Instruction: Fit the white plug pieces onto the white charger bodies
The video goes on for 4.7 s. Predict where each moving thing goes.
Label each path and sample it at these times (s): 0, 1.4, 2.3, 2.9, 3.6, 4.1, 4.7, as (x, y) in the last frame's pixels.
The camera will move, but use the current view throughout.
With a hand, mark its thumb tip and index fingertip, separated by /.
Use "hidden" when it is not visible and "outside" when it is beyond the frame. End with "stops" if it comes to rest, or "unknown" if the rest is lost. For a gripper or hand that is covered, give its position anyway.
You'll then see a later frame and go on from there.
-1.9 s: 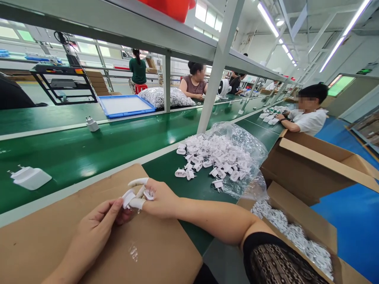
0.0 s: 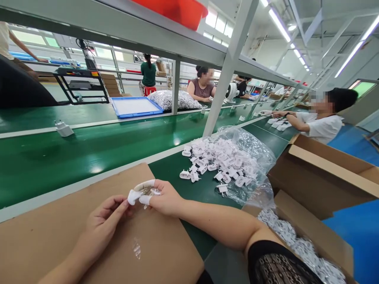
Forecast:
bunch of white plug pieces: (140, 196) (140, 197) (144, 190) (140, 196) stops
left hand: (129, 202)/(130, 202) (130, 204)/(133, 206) (129, 205)/(131, 206) (134, 205)/(135, 208) (134, 205)/(135, 208) (133, 206)/(126, 213) (134, 204)/(133, 209)
right hand: (133, 205)/(131, 192) (137, 201)/(139, 193) (137, 196)/(141, 189) (134, 200)/(138, 194) stops

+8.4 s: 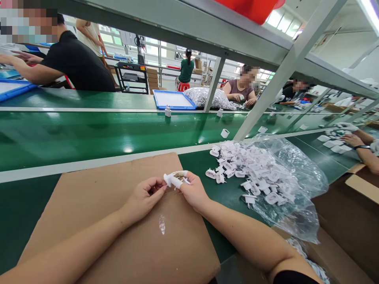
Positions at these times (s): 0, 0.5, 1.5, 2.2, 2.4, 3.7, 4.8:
bunch of white plug pieces: (172, 181) (174, 179) (214, 149) (203, 160) (199, 165) (180, 179) (177, 186)
white plug piece: hidden hidden hidden hidden hidden (163, 177) (161, 207)
left hand: (167, 187)/(167, 190) (166, 189)/(166, 191) (168, 190)/(166, 187) (168, 190)/(166, 188) (169, 190)/(166, 188) (162, 174)/(160, 174) (163, 184)/(166, 182)
right hand: (170, 181)/(172, 177) (173, 178)/(174, 173) (211, 152)/(213, 144) (207, 169)/(202, 156) (203, 172)/(197, 158) (175, 179)/(174, 177) (170, 188)/(168, 180)

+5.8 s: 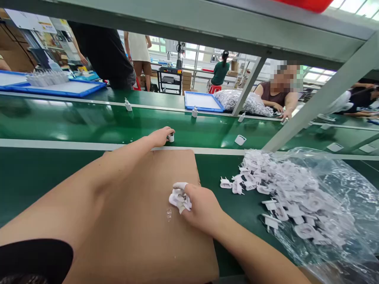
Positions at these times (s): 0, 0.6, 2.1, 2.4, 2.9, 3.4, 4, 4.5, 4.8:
bunch of white plug pieces: (180, 200) (190, 184) (172, 194) (172, 199) (185, 194) (183, 192) (180, 190) (197, 174) (190, 181)
white charger body: (171, 137) (165, 190) (171, 194) (172, 193) (165, 154) (154, 132) (136, 132) stops
white charger body: (240, 140) (240, 140) (240, 140) (240, 140) (240, 140) (240, 140) (200, 138) (181, 183) (168, 184)
left hand: (168, 141)/(174, 135) (164, 195)/(168, 187) (168, 203)/(165, 197) (170, 205)/(168, 199) (164, 159)/(161, 157) (160, 135)/(150, 127) (188, 139)/(188, 137) (184, 187)/(185, 178) (182, 192)/(182, 183)
right hand: (184, 208)/(173, 192) (181, 184)/(184, 175) (172, 198)/(165, 189) (174, 199)/(166, 181) (192, 196)/(182, 185) (188, 196)/(181, 192) (183, 194)/(180, 187) (189, 173)/(191, 168) (185, 182)/(183, 176)

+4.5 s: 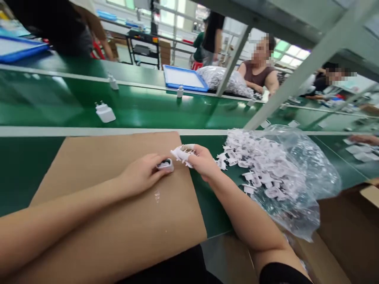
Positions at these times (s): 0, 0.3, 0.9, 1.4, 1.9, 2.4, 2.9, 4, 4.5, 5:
bunch of white plug pieces: (182, 155) (175, 163) (170, 168) (176, 167) (167, 181) (175, 174) (168, 170) (167, 166) stops
white charger body: (165, 165) (148, 168) (131, 166) (148, 154) (136, 111) (8, 84) stops
left hand: (169, 169)/(170, 161) (167, 175)/(167, 166) (165, 173)/(168, 162) (166, 158)/(161, 156) (142, 116)/(135, 113) (168, 172)/(159, 178) (163, 179)/(161, 175) (156, 161)/(158, 172) (159, 163)/(159, 171) (157, 158)/(154, 169)
right hand: (174, 156)/(176, 150) (170, 164)/(167, 159) (173, 170)/(170, 171) (167, 165)/(172, 146) (153, 189)/(156, 179) (165, 160)/(168, 164) (161, 166)/(165, 162) (160, 167)/(160, 164) (159, 168)/(161, 164) (160, 167)/(160, 160)

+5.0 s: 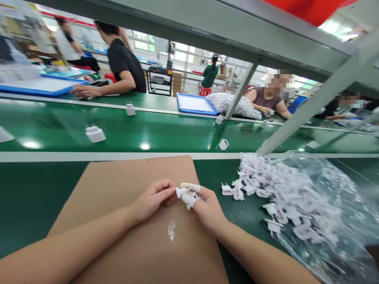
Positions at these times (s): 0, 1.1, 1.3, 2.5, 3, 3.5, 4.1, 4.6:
bunch of white plug pieces: (187, 196) (188, 192) (188, 192) (181, 204) (182, 205) (195, 193) (191, 195) (187, 198)
white charger body: (224, 144) (224, 144) (224, 144) (224, 144) (174, 151) (154, 190) (170, 203) (165, 205)
left hand: (179, 187)/(175, 198) (181, 197)/(175, 203) (180, 198)/(173, 203) (182, 169)/(180, 170) (170, 148)/(187, 144) (173, 180)/(174, 172) (185, 207)/(186, 197) (184, 206)/(185, 195)
right hand: (182, 197)/(180, 187) (184, 194)/(186, 185) (183, 195)/(186, 186) (191, 209)/(182, 202) (187, 206)/(178, 202) (194, 195)/(191, 186) (189, 194)/(183, 187) (194, 203)/(180, 196)

